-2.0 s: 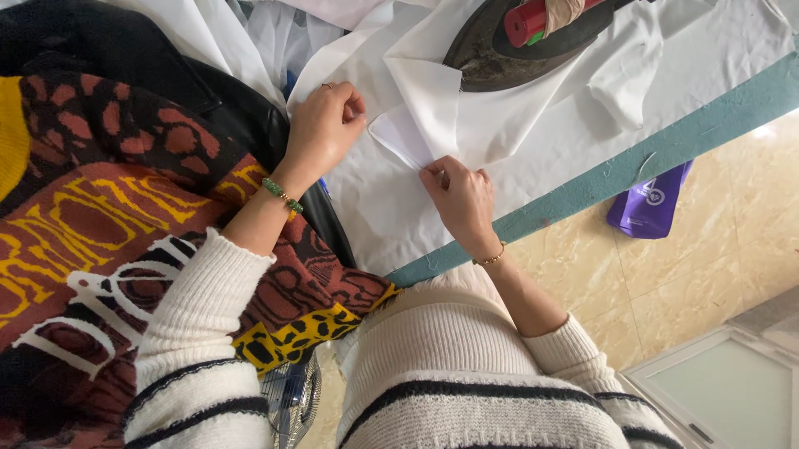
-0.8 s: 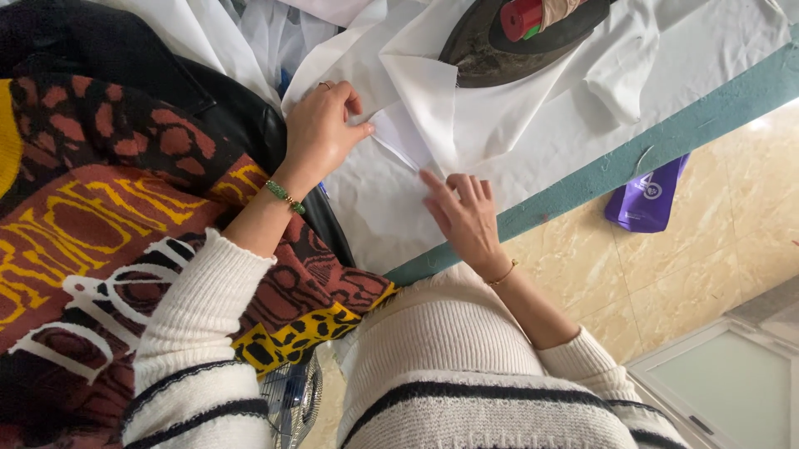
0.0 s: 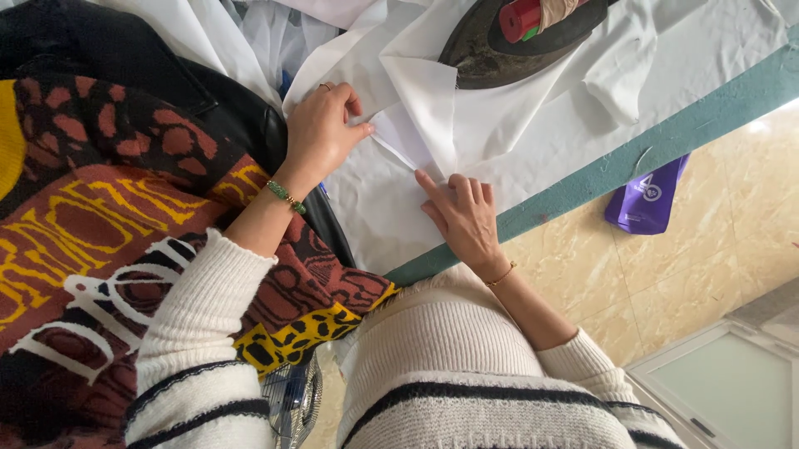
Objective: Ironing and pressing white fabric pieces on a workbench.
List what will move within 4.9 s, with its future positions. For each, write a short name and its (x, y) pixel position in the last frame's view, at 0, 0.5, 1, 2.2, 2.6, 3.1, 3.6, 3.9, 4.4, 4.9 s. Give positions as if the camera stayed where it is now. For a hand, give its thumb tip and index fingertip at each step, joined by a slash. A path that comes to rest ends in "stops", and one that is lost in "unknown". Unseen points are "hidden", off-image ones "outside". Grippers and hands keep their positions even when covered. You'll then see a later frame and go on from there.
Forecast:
right hand: (425, 201)/(421, 174) (423, 201)/(424, 172) (423, 200)/(424, 171) (421, 199)/(426, 165) (377, 178)/(373, 134) (376, 175)/(374, 131) (378, 175)/(374, 132) (420, 199)/(424, 160) (421, 208)/(422, 170) (421, 209)/(422, 170)

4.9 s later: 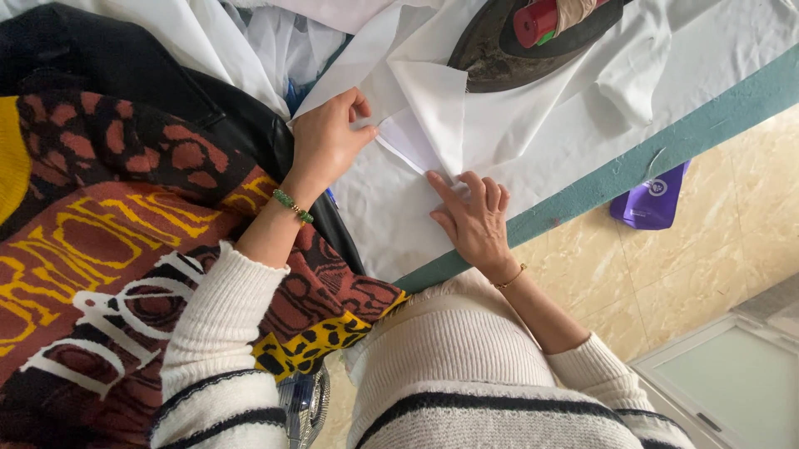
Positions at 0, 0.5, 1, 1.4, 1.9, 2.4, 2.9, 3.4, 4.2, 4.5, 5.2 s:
steam iron with red handle: (537, 37) (537, 37) (537, 37) (537, 37) (537, 37) (537, 37) (537, 37) (563, 7) (567, 1) (567, 5) (561, 17)
large sheer white fabric piece: (396, 85) (385, 114) stops
left hand: (372, 132)/(365, 120) (363, 125)/(374, 116) (356, 153)/(382, 143) (358, 155)/(384, 140) (362, 188)/(378, 161) (426, 260)/(423, 220) (567, 220)/(553, 182) (557, 222)/(532, 195) (541, 225)/(518, 197) (532, 224)/(512, 196) (432, 178)/(407, 167)
right hand: (431, 216)/(432, 177) (432, 215)/(435, 174) (432, 215)/(433, 176) (433, 214)/(440, 173) (435, 216)/(447, 176) (460, 228)/(460, 184) (665, 68)/outside (556, 45)/outside (553, 11)/outside (556, 13)/outside (559, 18)/(572, 5)

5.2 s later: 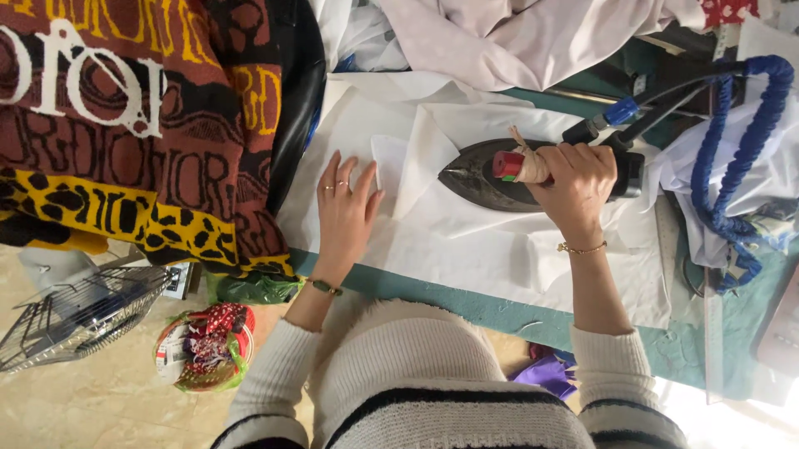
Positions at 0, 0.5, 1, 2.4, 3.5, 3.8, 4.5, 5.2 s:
steam iron with red handle: (534, 175) (533, 174) (530, 172) (518, 163) stops
small white pocket-shaped piece: (390, 162) (390, 162) (390, 162) (418, 159) (456, 183) (451, 183) (454, 188) (430, 189)
large sheer white fabric piece: (381, 131) (381, 131) (381, 131) (370, 166) (390, 170) (389, 172) (390, 170) (414, 126)
left hand: (383, 190)/(374, 164) (388, 192)/(382, 165) (377, 179)/(368, 180) (417, 205)/(411, 194) (420, 226)/(421, 227) (435, 208)/(428, 227) (442, 218)/(436, 230) (434, 187)/(445, 176)
right hand: (529, 162)/(540, 157) (531, 162)/(539, 156) (528, 164)/(539, 156) (446, 193)/(432, 174) (457, 199)/(464, 206) (453, 198)/(463, 202) (461, 203)/(474, 202) (432, 194)/(445, 194)

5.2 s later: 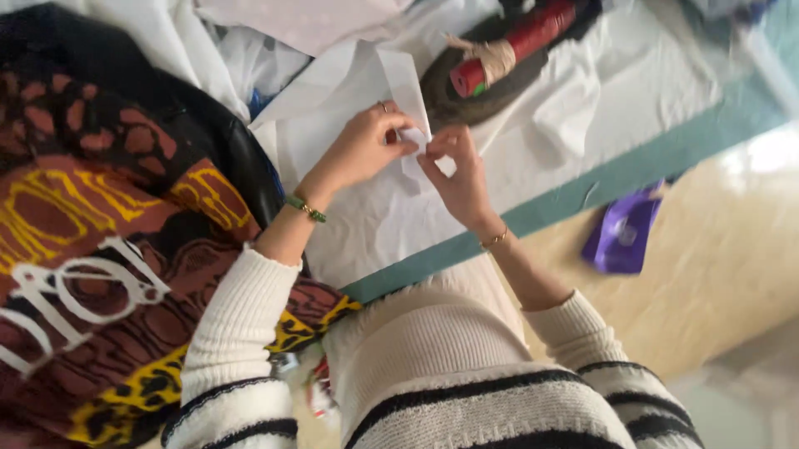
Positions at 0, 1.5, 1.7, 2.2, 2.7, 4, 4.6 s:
small white pocket-shaped piece: (413, 150) (421, 142) (419, 143) (419, 139) (423, 130) (419, 135) (416, 135)
large sheer white fabric piece: (356, 106) (359, 158) (360, 160) (367, 162) (371, 163) (371, 157) (368, 156)
left hand: (416, 149)/(418, 131) (422, 130)/(426, 127) (425, 131)/(431, 118) (428, 123)/(424, 122) (427, 124)/(429, 112) (422, 111)/(422, 113) (420, 104)/(418, 113)
right hand: (418, 156)/(430, 148) (436, 138)/(440, 126) (434, 140)/(438, 136) (442, 132)/(443, 121) (424, 137)/(425, 138) (430, 125)/(426, 130) (428, 121)/(425, 132)

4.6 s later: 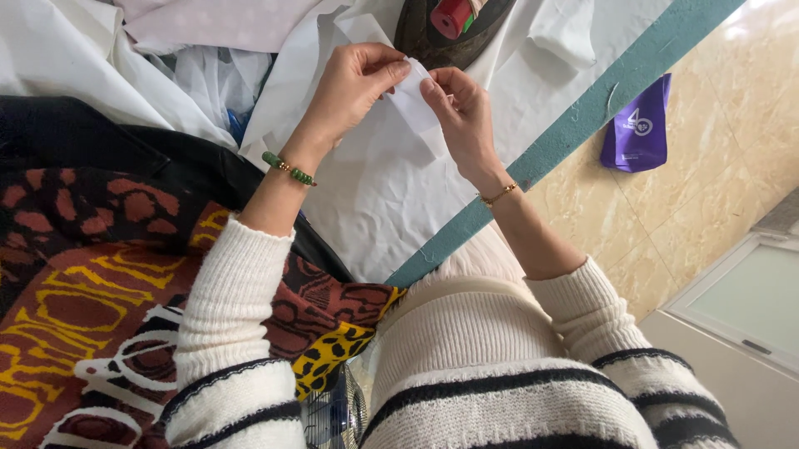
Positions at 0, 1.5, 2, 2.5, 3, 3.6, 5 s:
steam iron with red handle: (456, 22) (456, 22) (456, 22) (456, 22) (456, 22) (509, 18) (410, 135)
small white pocket-shaped piece: (415, 100) (407, 111) (387, 108) (370, 151) (356, 138) (361, 142) hidden
large sheer white fabric piece: (371, 140) (369, 146) (355, 147) (343, 120) stops
left hand: (410, 64)/(410, 74) (403, 78)/(401, 66) (384, 78)/(385, 79) (353, 158)/(358, 122) (424, 153)/(394, 151) (388, 157)/(377, 159) (359, 180)/(352, 188)
right hand: (423, 79)/(422, 93) (422, 108)/(414, 114) (394, 138)/(402, 132) (385, 257)/(380, 242) (500, 36)/outside (483, 35)/outside (358, 128)/(371, 68)

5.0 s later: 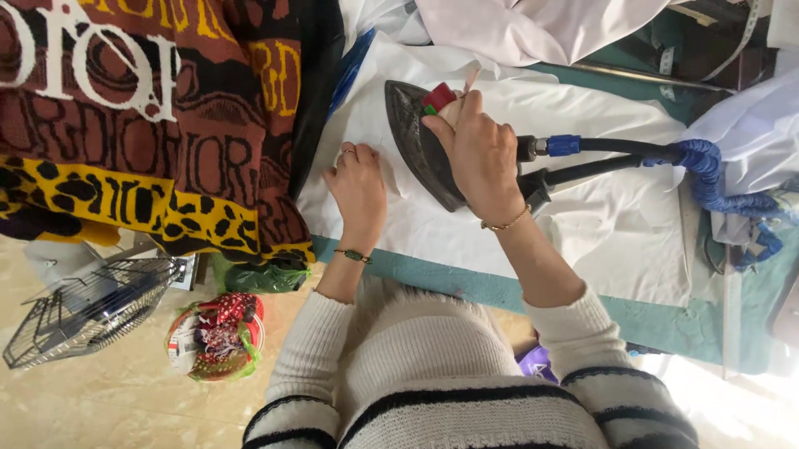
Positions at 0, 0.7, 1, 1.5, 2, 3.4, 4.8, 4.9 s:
steam iron with red handle: (452, 147) (532, 163) (542, 162) (565, 155) (572, 157) (478, 156) (466, 155) (465, 155)
large sheer white fabric piece: (378, 131) (414, 135) (429, 133) (441, 122) (444, 119) (418, 140) stops
left hand: (375, 158)/(366, 156) (387, 137)/(374, 111) (398, 120)/(387, 117) (405, 121)/(404, 121) (395, 99)/(391, 93) (394, 165)/(376, 134) (343, 152)/(348, 142) (343, 151)/(349, 140)
right hand: (422, 123)/(467, 110) (509, 185)/(541, 158) (519, 191)/(548, 159) (525, 183)/(552, 152) (523, 181)/(554, 152) (435, 138)/(480, 123) (474, 185)/(493, 140) (484, 211)/(501, 171)

